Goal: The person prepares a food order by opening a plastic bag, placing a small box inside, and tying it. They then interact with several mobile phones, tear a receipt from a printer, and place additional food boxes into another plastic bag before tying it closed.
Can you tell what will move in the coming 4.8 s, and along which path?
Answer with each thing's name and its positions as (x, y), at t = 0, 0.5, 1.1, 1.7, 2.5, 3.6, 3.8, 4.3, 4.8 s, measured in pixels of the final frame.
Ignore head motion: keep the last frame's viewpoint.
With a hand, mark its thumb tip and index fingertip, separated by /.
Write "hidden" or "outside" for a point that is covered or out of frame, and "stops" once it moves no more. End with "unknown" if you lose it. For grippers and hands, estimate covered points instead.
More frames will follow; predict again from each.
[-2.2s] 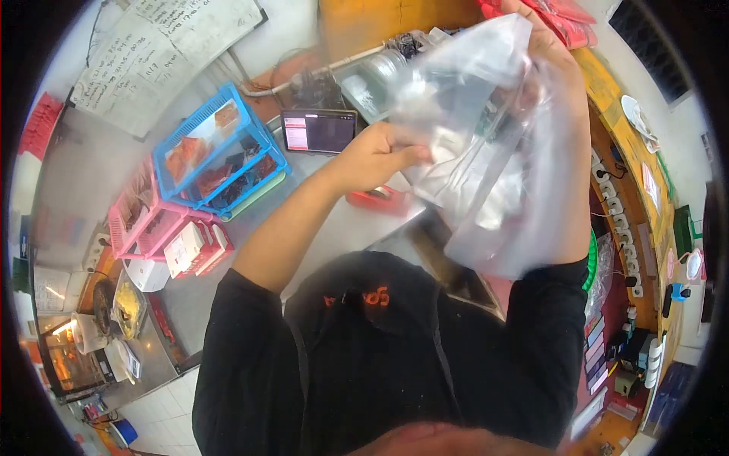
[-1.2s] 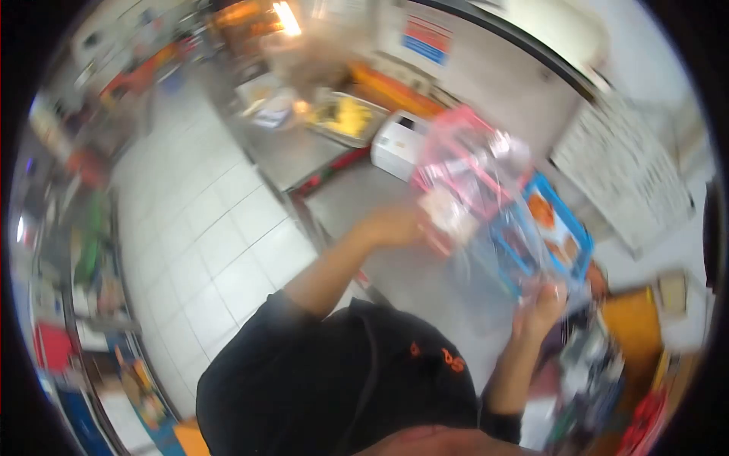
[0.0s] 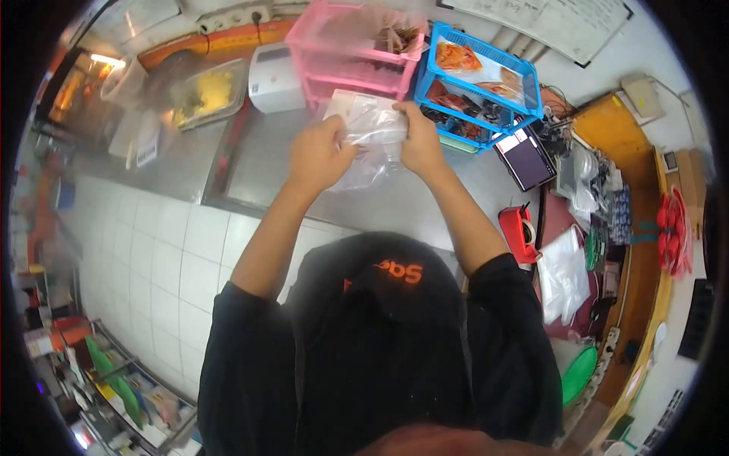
large clear plastic bag: (367, 146) (387, 125) (426, 131) (380, 147) (462, 145) (500, 200) (522, 195) (539, 205) (556, 201)
small plastic packet of spoons: hidden hidden hidden hidden hidden (590, 205) (590, 205) (585, 194) (590, 184)
left hand: (343, 137)/(346, 136) (293, 112)/(293, 109) (379, 78)/(381, 83) (324, 45)/(325, 48) (451, 200)/(475, 173) (411, 171)/(401, 164) (431, 197)/(414, 184) (448, 229)/(436, 217) (467, 220)/(456, 216)
right hand: (408, 130)/(397, 108) (474, 150)/(478, 138) (456, 168)/(477, 146) (421, 228)/(423, 227) (506, 123)/(503, 117) (509, 251)/(505, 242) (536, 219)/(531, 212) (586, 202)/(587, 200) (596, 185)/(597, 185)

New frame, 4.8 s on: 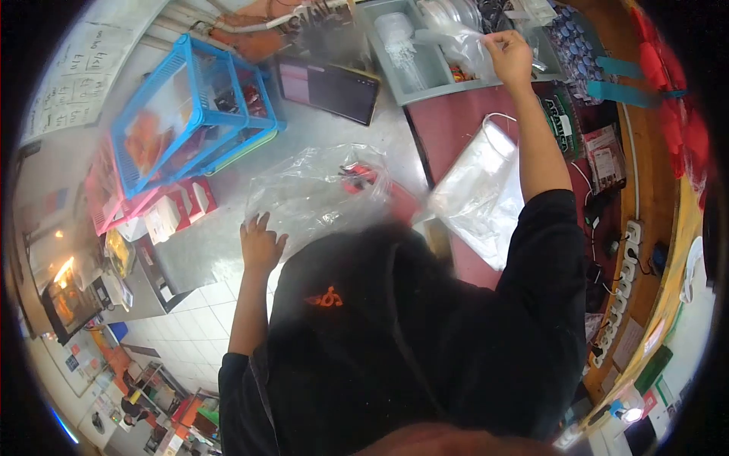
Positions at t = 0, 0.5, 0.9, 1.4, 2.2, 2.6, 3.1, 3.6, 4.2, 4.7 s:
large clear plastic bag: (321, 192) (321, 192) (321, 192) (321, 192) (321, 192) (321, 192) (194, 284) (169, 291) (157, 295) (166, 300)
small plastic packet of spoons: (461, 50) (465, 39) (491, 13) (218, 92) (303, 180) hidden hidden hidden hidden hidden
red and cream food box with label: (162, 219) (162, 219) (162, 219) (162, 219) (162, 219) (162, 219) (156, 228) (182, 231) (230, 228) (230, 228)
red and cream food box: (186, 206) (186, 206) (186, 206) (186, 206) (186, 206) (186, 206) (186, 206) (186, 206) (174, 210) (173, 278)
left hand: (286, 238)/(274, 241) (288, 231)/(276, 234) (292, 210)/(286, 203) (254, 139)/(261, 117) (295, 194)/(294, 183) (264, 204)/(240, 197) (208, 270)/(205, 270) (186, 289)/(185, 290) (173, 290)/(179, 293) (171, 285)/(183, 288)
right hand: (483, 40)/(489, 39) (503, 28)/(511, 35) (522, 28)/(525, 21) (319, 100)/(325, 52) (476, 93)/(484, 79) (415, 144)/(422, 131) (156, 238)/(144, 231) (188, 242)/(164, 210) (173, 231)/(148, 213) (181, 293)/(158, 270)

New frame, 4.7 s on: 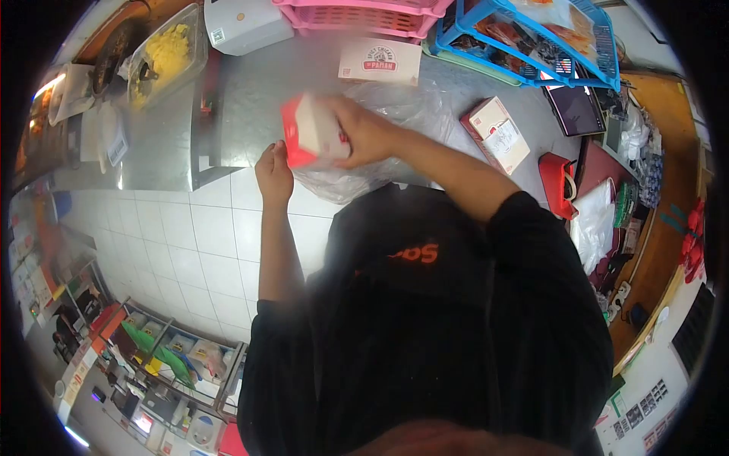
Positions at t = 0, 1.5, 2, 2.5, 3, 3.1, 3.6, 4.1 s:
large clear plastic bag: (370, 160) (368, 168) (380, 188) (415, 202) (419, 211) (415, 213) (350, 219) (414, 161)
red and cream food box with label: (497, 135) (497, 135) (497, 135) (497, 135) (493, 132) (500, 124) (388, 175) (386, 205)
red and cream food box: (317, 131) (400, 142) (400, 142) hidden hidden hidden hidden hidden
red and cream food box: (379, 60) (373, 61) (406, 85) (403, 147) (424, 171) (424, 171) hidden hidden
left hand: (275, 143)/(288, 157) (263, 260)/(309, 243) (255, 248)/(309, 203) (262, 225)/(329, 196) (266, 241)/(309, 174) (263, 238)/(302, 158) (255, 227)/(312, 190) (240, 245)/(290, 177)
right hand: (333, 162)/(318, 100) (374, 80)/(354, 42) (415, 105)/(385, 25) (407, 160)/(375, 125) (482, 145)/(500, 99) (490, 130)/(515, 88) (406, 175)/(381, 108) (505, 151)/(511, 131)

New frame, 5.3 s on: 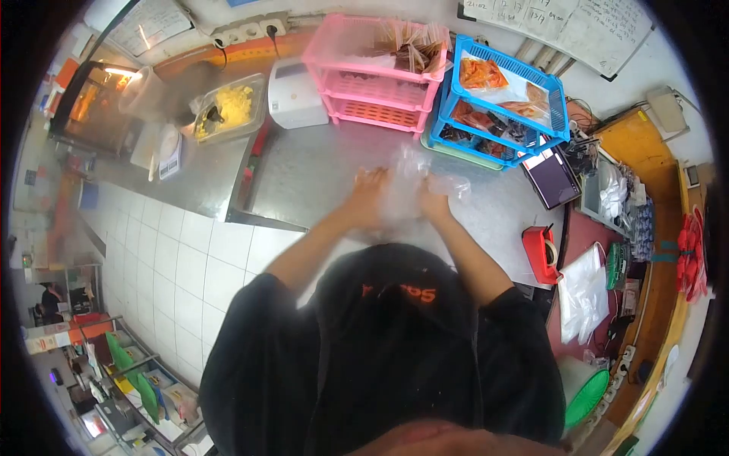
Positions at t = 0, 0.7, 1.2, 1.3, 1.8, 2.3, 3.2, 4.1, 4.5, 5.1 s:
large clear plastic bag: (404, 194) (413, 213) (440, 140) (440, 136) (447, 170) (489, 228) (472, 203) (500, 235) (501, 234) (487, 209)
red and cream food box with label: hidden (386, 202) (391, 176) (412, 157) (420, 176) (492, 204) stops
thin white cable tie: hidden hidden hidden hidden hidden hidden hidden (506, 212) (510, 213) (491, 217)
left hand: (391, 228)/(391, 173) (433, 217)/(441, 196) (376, 155)/(375, 143) (371, 149)/(362, 133) (333, 171)/(315, 146) (479, 219)/(477, 213) (471, 206)/(462, 204) (495, 226)/(501, 216) (494, 230)/(498, 216) (488, 212)/(485, 207)
right hand: (416, 182)/(414, 173) (389, 203)/(394, 186) (392, 128)/(385, 114) (397, 110)/(369, 70) (424, 169)/(406, 130) (487, 227)/(486, 212) (581, 192)/(582, 193) (498, 214)/(499, 213) (516, 210)/(514, 206) (499, 225)/(498, 221)

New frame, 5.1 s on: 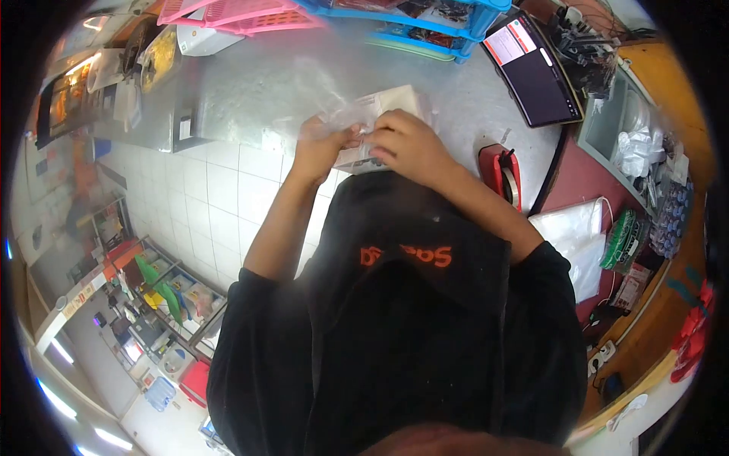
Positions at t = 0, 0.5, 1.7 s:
large clear plastic bag: (359, 123) (350, 144) (365, 130)
red and cream food box with label: (385, 114) (385, 114) (404, 120)
left hand: (359, 127)/(359, 119) (356, 157)/(354, 148) (343, 145)/(346, 132)
right hand: (377, 146)/(376, 139) (380, 135)/(383, 133) (395, 154)/(397, 150)

